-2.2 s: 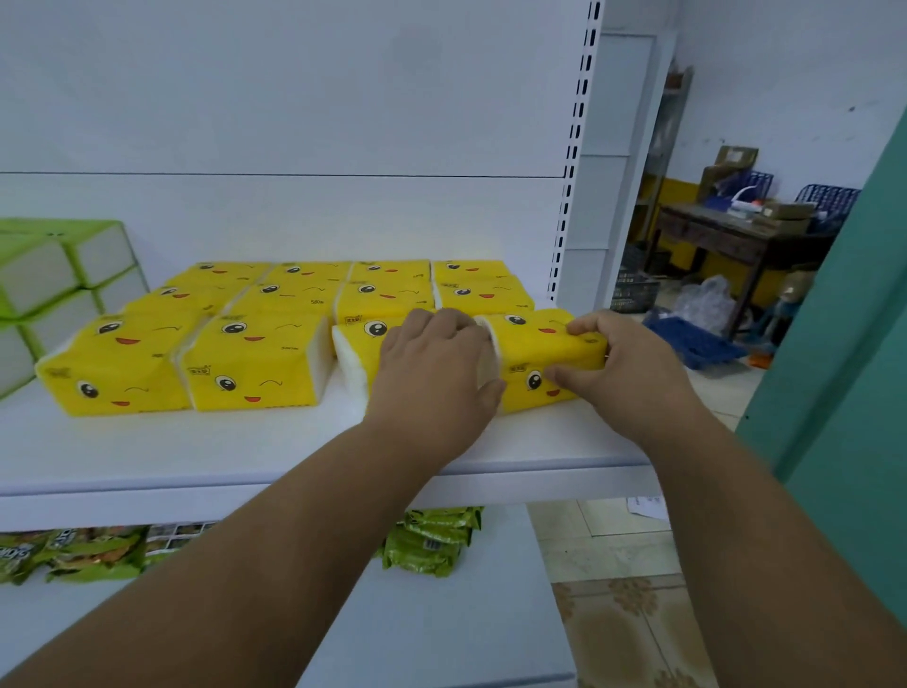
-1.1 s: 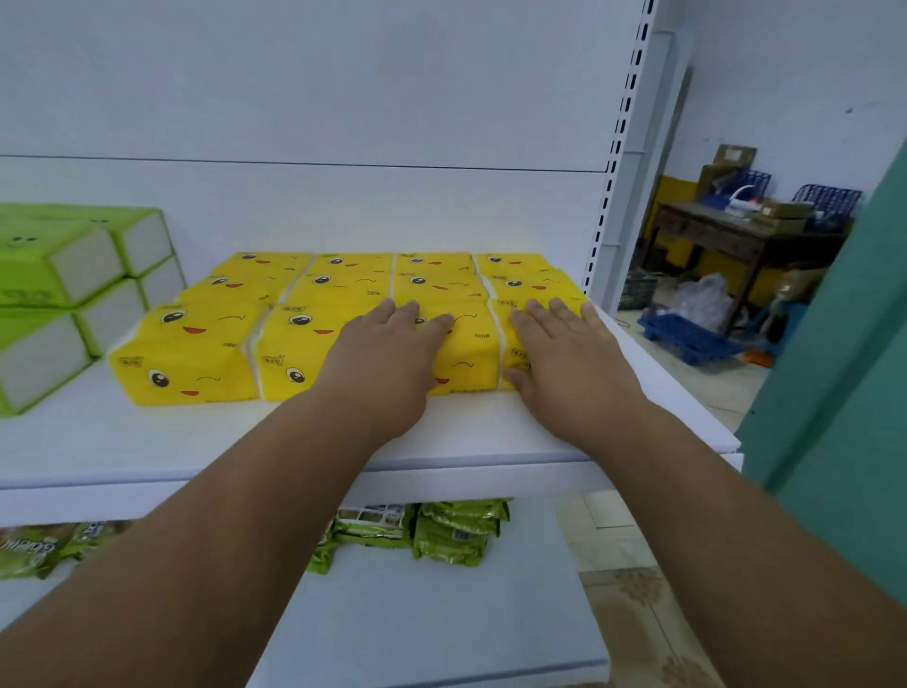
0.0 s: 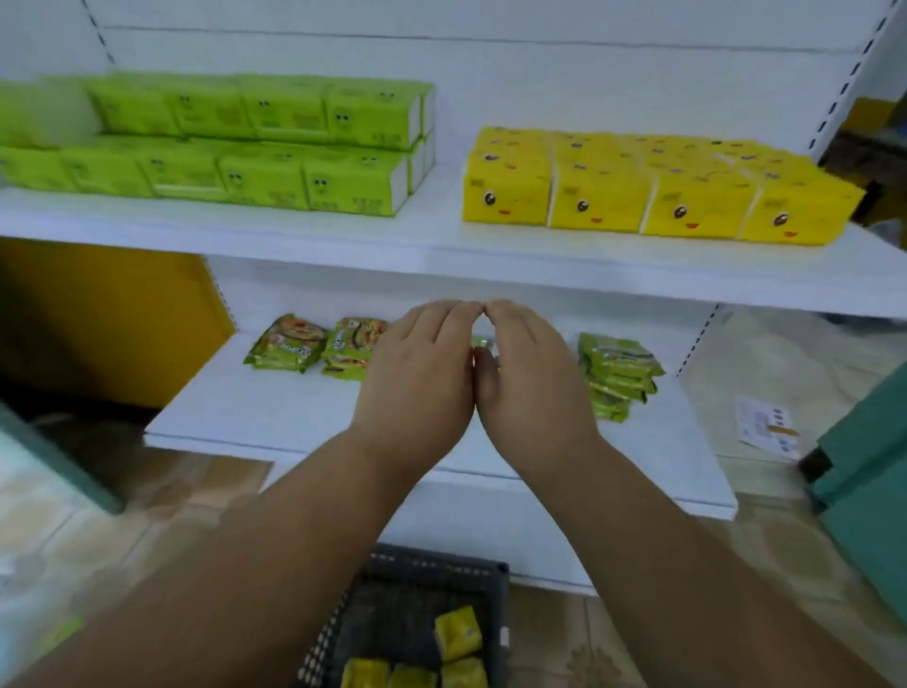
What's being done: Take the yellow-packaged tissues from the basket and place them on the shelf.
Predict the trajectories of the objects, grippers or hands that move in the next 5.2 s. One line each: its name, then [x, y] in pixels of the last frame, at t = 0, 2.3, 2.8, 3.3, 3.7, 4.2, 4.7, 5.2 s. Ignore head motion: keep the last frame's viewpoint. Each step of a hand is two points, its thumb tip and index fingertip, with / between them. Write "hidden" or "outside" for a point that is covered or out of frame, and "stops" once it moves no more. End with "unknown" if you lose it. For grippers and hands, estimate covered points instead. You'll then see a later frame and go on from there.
yellow tissue pack: [458, 633] [426, 640] [367, 582] outside outside [442, 337] [498, 135] [536, 50]
left hand: [453, 356]/[469, 311] [417, 631]/[417, 637] [353, 552]/[345, 559] [334, 624]/[350, 573] [436, 653]/[444, 594] [395, 269]/[392, 240] [459, 95]/[455, 79] [508, 46]/[500, 62]
right hand: [489, 355]/[488, 307] [434, 609]/[446, 622] [386, 576]/[403, 562] [395, 651]/[433, 590] [525, 686]/[572, 605] [515, 301]/[522, 288] [556, 110]/[572, 102] [542, 37]/[562, 50]

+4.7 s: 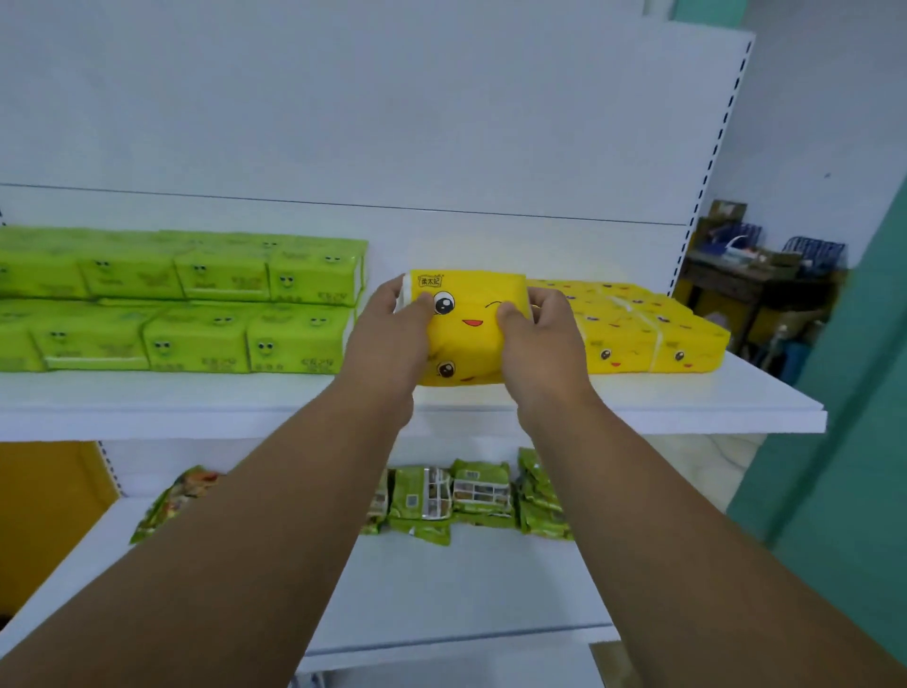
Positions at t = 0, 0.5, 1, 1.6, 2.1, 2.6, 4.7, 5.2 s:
yellow tissue pack: [466, 326] [461, 238] [446, 264] stops
left hand: [421, 287]/[412, 270] [442, 228]/[433, 237] [434, 261]/[409, 242] [423, 249]/[404, 221] [440, 351]/[443, 292] outside outside outside
right hand: [507, 297]/[516, 287] [469, 222]/[483, 228] [452, 272]/[477, 258] [459, 258]/[481, 237] [481, 327]/[479, 301] outside outside outside

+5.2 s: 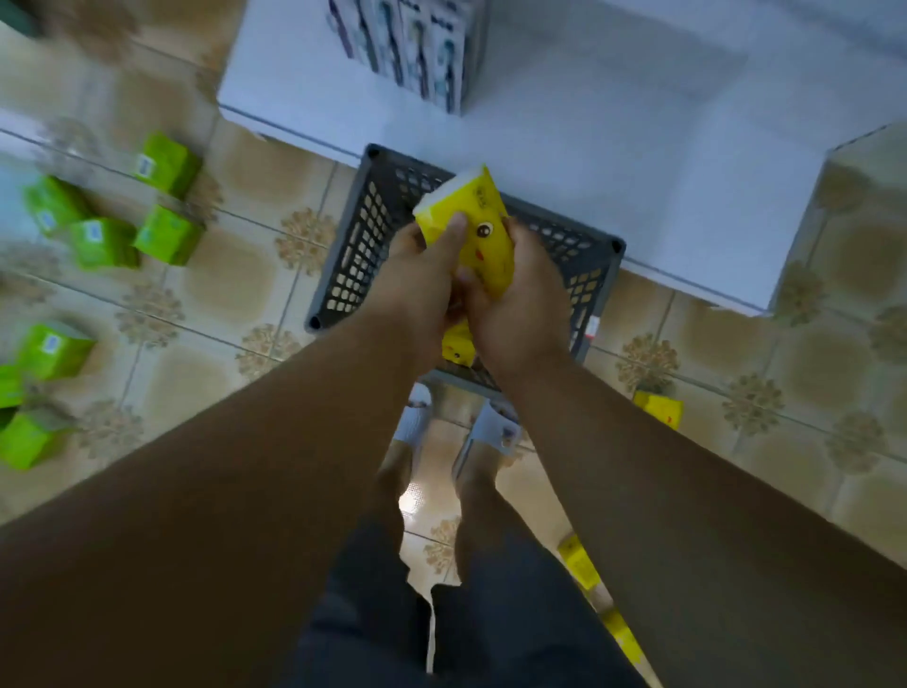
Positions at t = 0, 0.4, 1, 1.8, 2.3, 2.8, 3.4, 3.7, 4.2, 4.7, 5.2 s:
yellow tissue pack: [468, 231] [347, 183] hidden hidden hidden hidden hidden hidden hidden hidden hidden
left hand: [456, 220]/[458, 224] [300, 142]/[333, 145] unknown
right hand: [453, 263]/[494, 224] [382, 285]/[498, 137] unknown

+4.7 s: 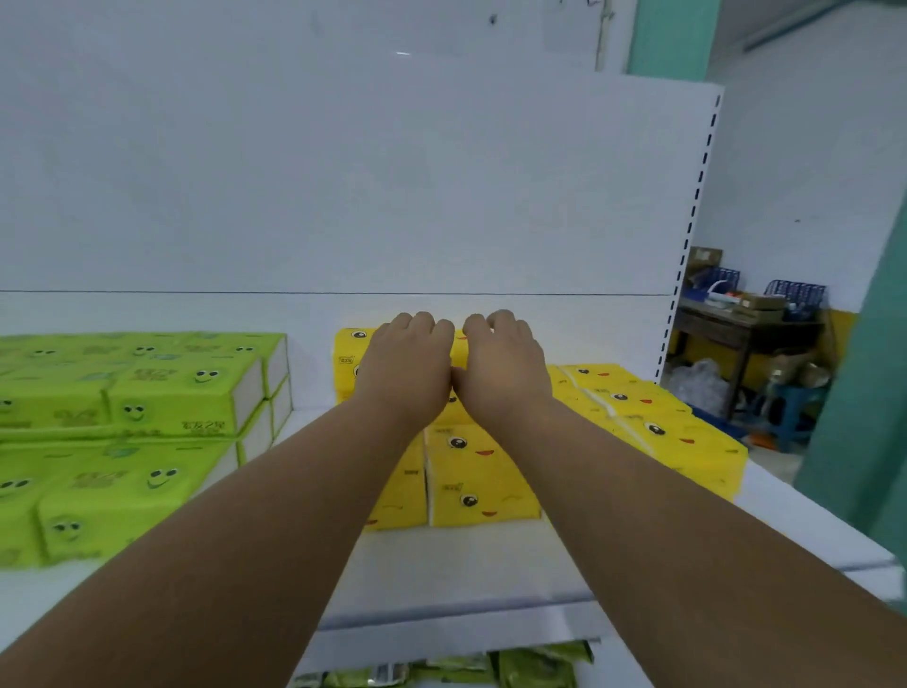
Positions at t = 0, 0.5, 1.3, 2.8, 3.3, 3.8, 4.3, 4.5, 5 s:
left hand: [441, 361]/[442, 338] [306, 561]/[318, 542] unknown
right hand: [457, 362]/[469, 330] [366, 533]/[364, 489] unknown

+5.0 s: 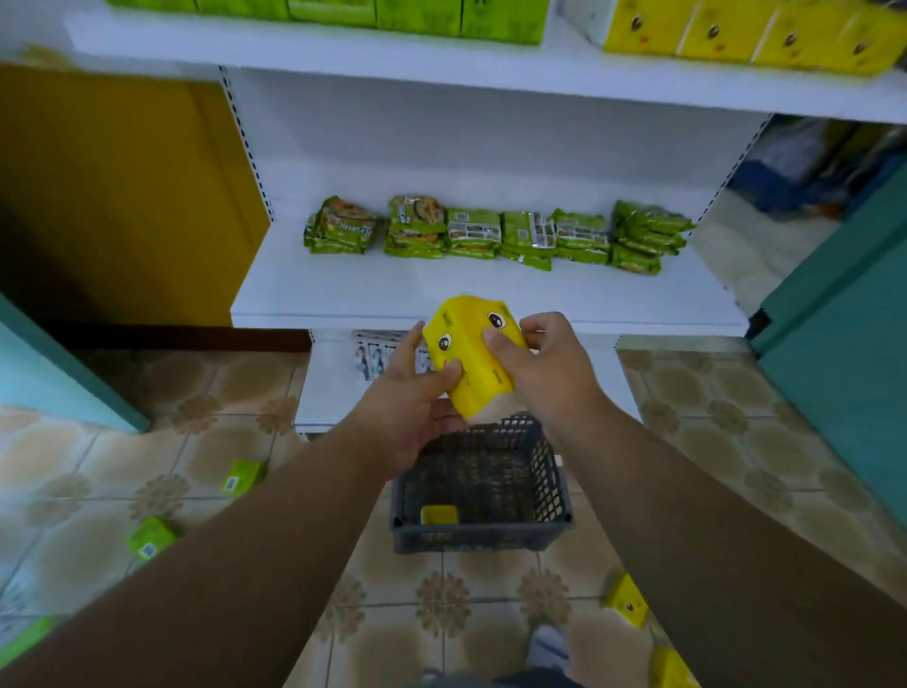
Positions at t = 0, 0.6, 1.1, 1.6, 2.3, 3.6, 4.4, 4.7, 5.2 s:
yellow tissue pack: [476, 357] [752, 214] outside outside outside outside outside outside outside
left hand: [462, 365]/[435, 326] [707, 235]/[655, 195] outside/[864, 79] outside outside outside outside outside outside
right hand: [485, 327]/[516, 325] [777, 192]/[810, 194] outside outside outside outside outside outside outside

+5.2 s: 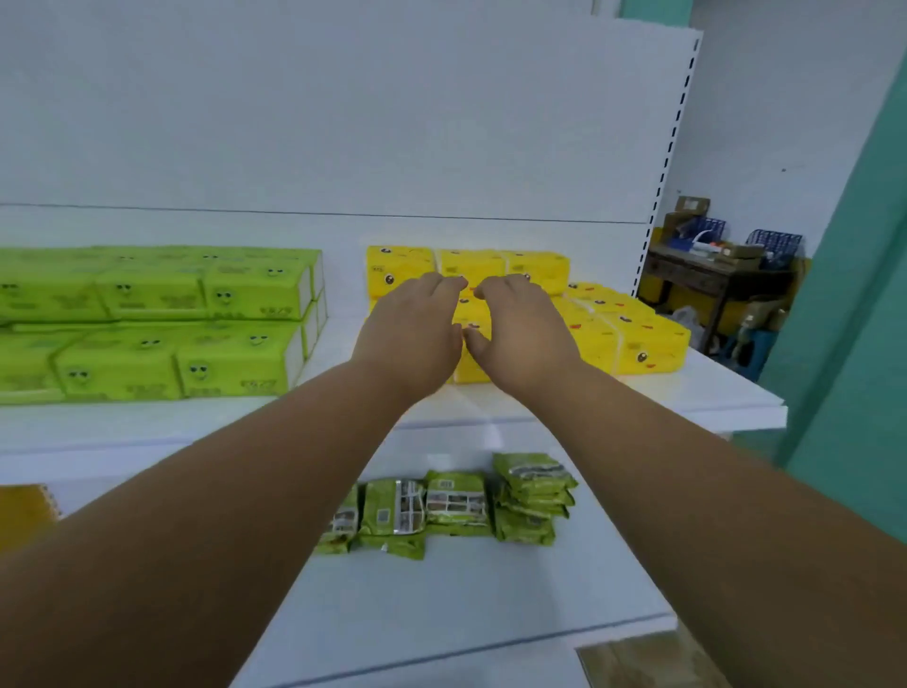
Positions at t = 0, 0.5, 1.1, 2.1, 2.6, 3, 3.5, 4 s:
left hand: [451, 326]/[458, 281] [293, 632]/[309, 553] outside outside unknown
right hand: [466, 329]/[478, 291] [326, 616]/[322, 554] outside outside outside unknown

